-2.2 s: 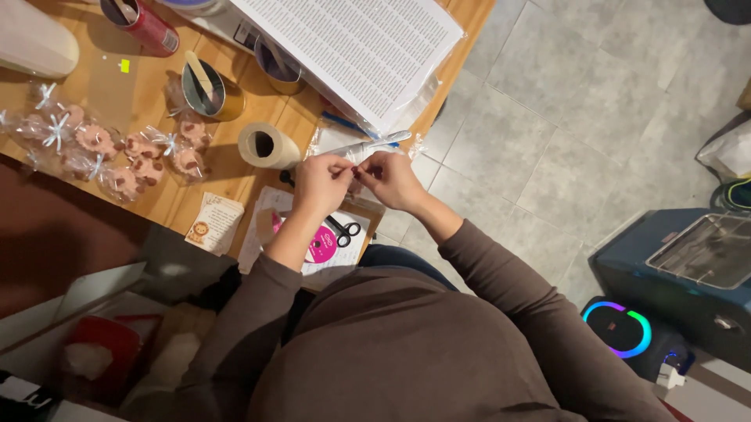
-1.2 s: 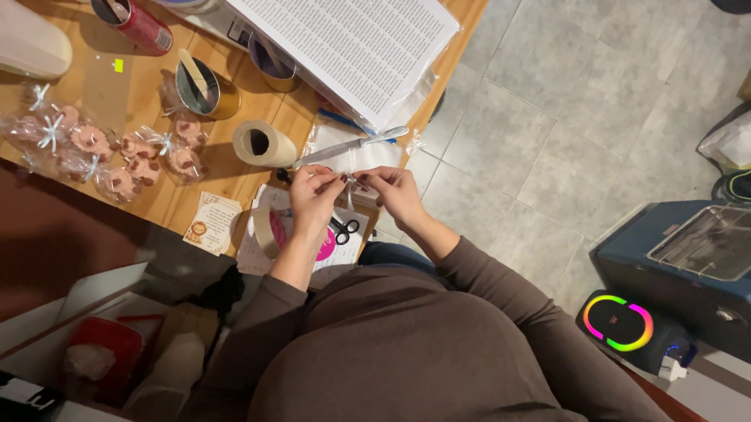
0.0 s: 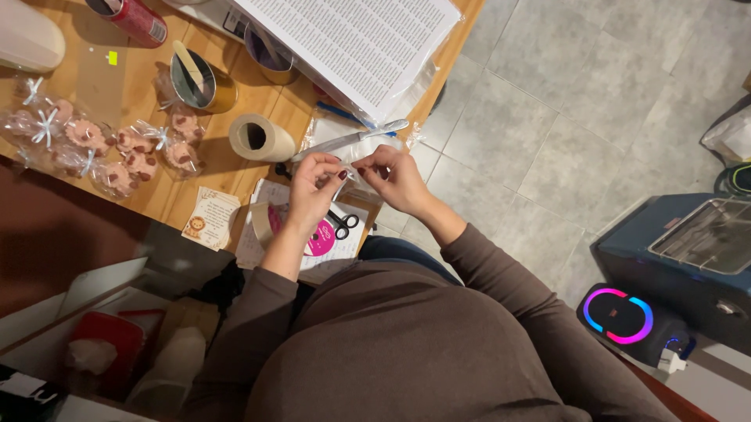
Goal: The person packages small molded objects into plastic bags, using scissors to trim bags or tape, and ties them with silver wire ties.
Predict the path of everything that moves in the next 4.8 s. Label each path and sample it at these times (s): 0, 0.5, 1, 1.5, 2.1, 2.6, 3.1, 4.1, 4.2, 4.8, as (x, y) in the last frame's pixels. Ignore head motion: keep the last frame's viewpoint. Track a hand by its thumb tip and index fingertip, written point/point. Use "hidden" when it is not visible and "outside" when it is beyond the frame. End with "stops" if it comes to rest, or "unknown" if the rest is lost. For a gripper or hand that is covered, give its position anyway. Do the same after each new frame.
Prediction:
left hand: (345, 177)/(337, 163) (346, 176)/(341, 167) (341, 170)/(335, 162) (335, 168)/(328, 154) (344, 175)/(338, 168) (344, 175)/(342, 170) (340, 178)/(339, 170) (337, 187)/(335, 180) (343, 185)/(333, 172) (348, 176)/(346, 159)
right hand: (365, 172)/(356, 166) (357, 176)/(362, 179) (366, 174)/(366, 175) (377, 167)/(373, 163) (363, 172)/(356, 163) (359, 176)/(352, 167) (360, 177)/(354, 169) (360, 175)/(355, 170) (360, 175)/(356, 169) (365, 172)/(363, 170)

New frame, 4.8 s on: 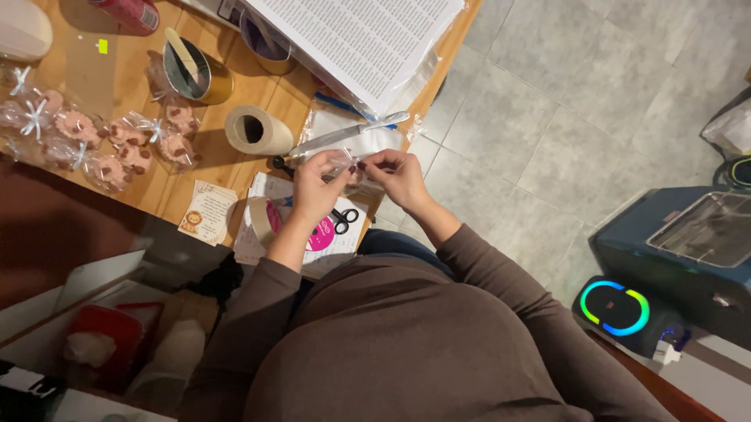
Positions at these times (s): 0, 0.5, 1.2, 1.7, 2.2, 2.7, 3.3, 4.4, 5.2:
left hand: (349, 170)/(347, 153) (348, 171)/(339, 139) (342, 174)/(341, 166) (343, 177)/(340, 173) (347, 179)/(343, 174) (338, 176)/(339, 163) (342, 176)/(338, 166) (340, 176)/(337, 173) (353, 177)/(329, 158)

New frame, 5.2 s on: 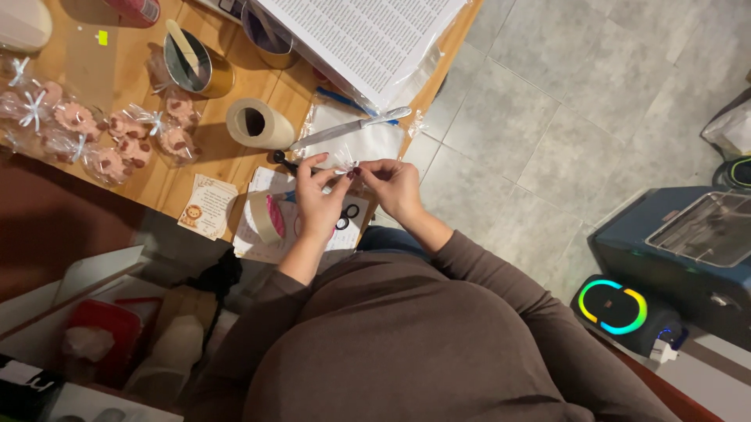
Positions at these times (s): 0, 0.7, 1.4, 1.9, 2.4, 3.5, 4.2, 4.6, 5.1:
pink molded figure in clear bag with ribbon tie: (351, 176) (351, 178) (352, 177) (352, 177) (348, 179) (290, 188) (304, 186) (300, 188) (307, 180)
black long-handled trimmer scissors: (345, 215) (345, 215) (345, 215) (345, 215) (345, 215) (294, 221) (332, 258) (333, 249) (345, 233)
left hand: (351, 176)/(328, 158) (341, 176)/(324, 163) (340, 176)/(322, 162) (339, 176)/(321, 163) (341, 180)/(324, 164) (271, 198)/(268, 192) (291, 191)/(285, 185) (294, 192)/(288, 190) (291, 186)/(287, 182)
right hand: (361, 169)/(360, 168) (346, 195)/(345, 201) (346, 193)/(347, 199) (350, 192)/(354, 200) (358, 169)/(357, 172) (344, 213)/(337, 193) (407, 241)/(394, 220) (400, 235)/(395, 219) (406, 226)/(400, 214)

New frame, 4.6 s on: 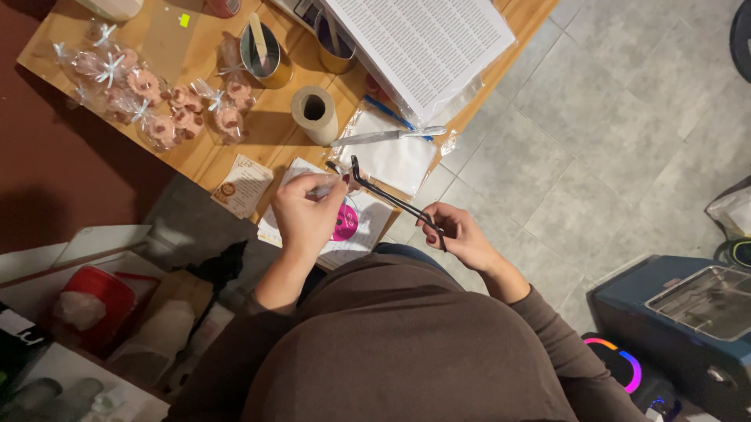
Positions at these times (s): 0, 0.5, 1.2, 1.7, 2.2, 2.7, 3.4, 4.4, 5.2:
pink molded figure in clear bag with ribbon tie: (346, 178) (352, 174) (379, 109) (386, 115) (386, 112) (390, 116) (388, 120) (169, 81) (221, 62)
black long-handled trimmer scissors: (397, 202) (408, 189) (416, 215) (422, 205) (421, 199) (425, 197) (422, 199) (396, 141) (397, 146)
left hand: (340, 181)/(335, 178) (338, 177)/(333, 173) (353, 121)/(355, 120) (358, 126)/(359, 121) (362, 128)/(358, 120) (369, 131)/(367, 121) (367, 132)/(365, 122) (144, 83)/(139, 74) (216, 52)/(214, 50)
right hand: (425, 239)/(421, 226) (432, 232)/(426, 222) (456, 263)/(426, 242) (459, 252)/(432, 233) (462, 248)/(439, 231) (465, 246)/(445, 232) (457, 244)/(453, 236) (413, 179)/(416, 168) (413, 186)/(423, 168)

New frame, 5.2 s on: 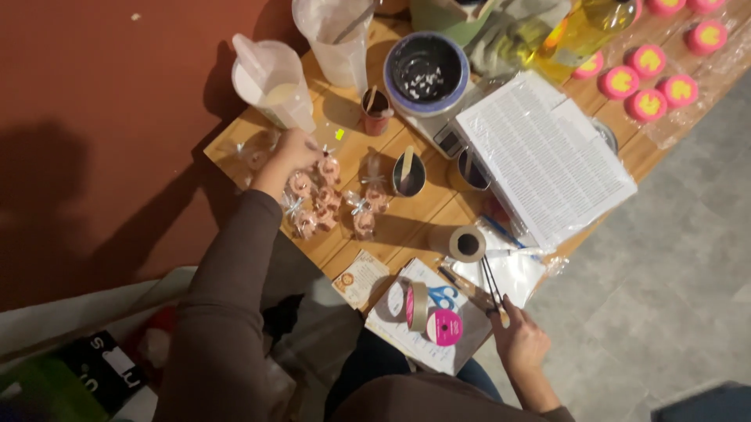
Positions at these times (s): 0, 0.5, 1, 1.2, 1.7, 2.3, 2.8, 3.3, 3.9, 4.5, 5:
empty clear cellophane bag: hidden hidden hidden hidden hidden hidden hidden (504, 255) (523, 283) (523, 321) (533, 323)
left hand: (324, 157)/(321, 155) (299, 166)/(294, 154) (337, 263)/(343, 261) (367, 278)/(374, 275) (429, 309)/(434, 301) (420, 313)/(423, 303) (386, 316)/(391, 309) (386, 323)/(391, 314) (398, 322)/(403, 314) (501, 307)/(506, 298) (466, 330)/(475, 320)
right hand: (491, 312)/(504, 296) (503, 315)/(515, 300) (508, 344)/(510, 339) (516, 333)/(516, 325) (499, 263)/(490, 245) (491, 257)/(496, 241) (490, 262)/(489, 256) (490, 263)/(489, 242) (541, 279)/(553, 284) (558, 329)/(560, 323) (605, 337)/(607, 317)

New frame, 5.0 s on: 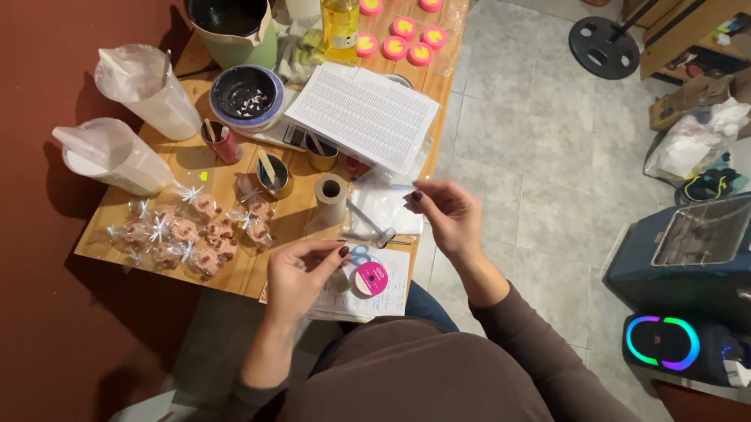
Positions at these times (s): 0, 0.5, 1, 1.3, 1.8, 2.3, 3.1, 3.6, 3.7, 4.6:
empty clear cellophane bag: (378, 217) (388, 267) (370, 235) (360, 229) (349, 254) (344, 262) (349, 278) (338, 243) (336, 241) (335, 225)
left hand: (340, 253)/(342, 243) (352, 238)/(361, 230) (327, 227)/(330, 225) (328, 227)/(330, 225) (320, 228)/(323, 215) (334, 243)/(347, 226) (335, 251)/(345, 240) (313, 224)/(312, 220) (311, 220)/(308, 216) (307, 217)/(302, 209)
right hand: (422, 193)/(418, 181) (379, 240)/(375, 239) (365, 221)/(362, 221) (354, 211)/(344, 212) (349, 240)/(346, 244) (361, 252)/(350, 241) (360, 250)/(357, 252) (346, 210)/(341, 207) (343, 207)/(340, 202) (338, 200)/(332, 193)

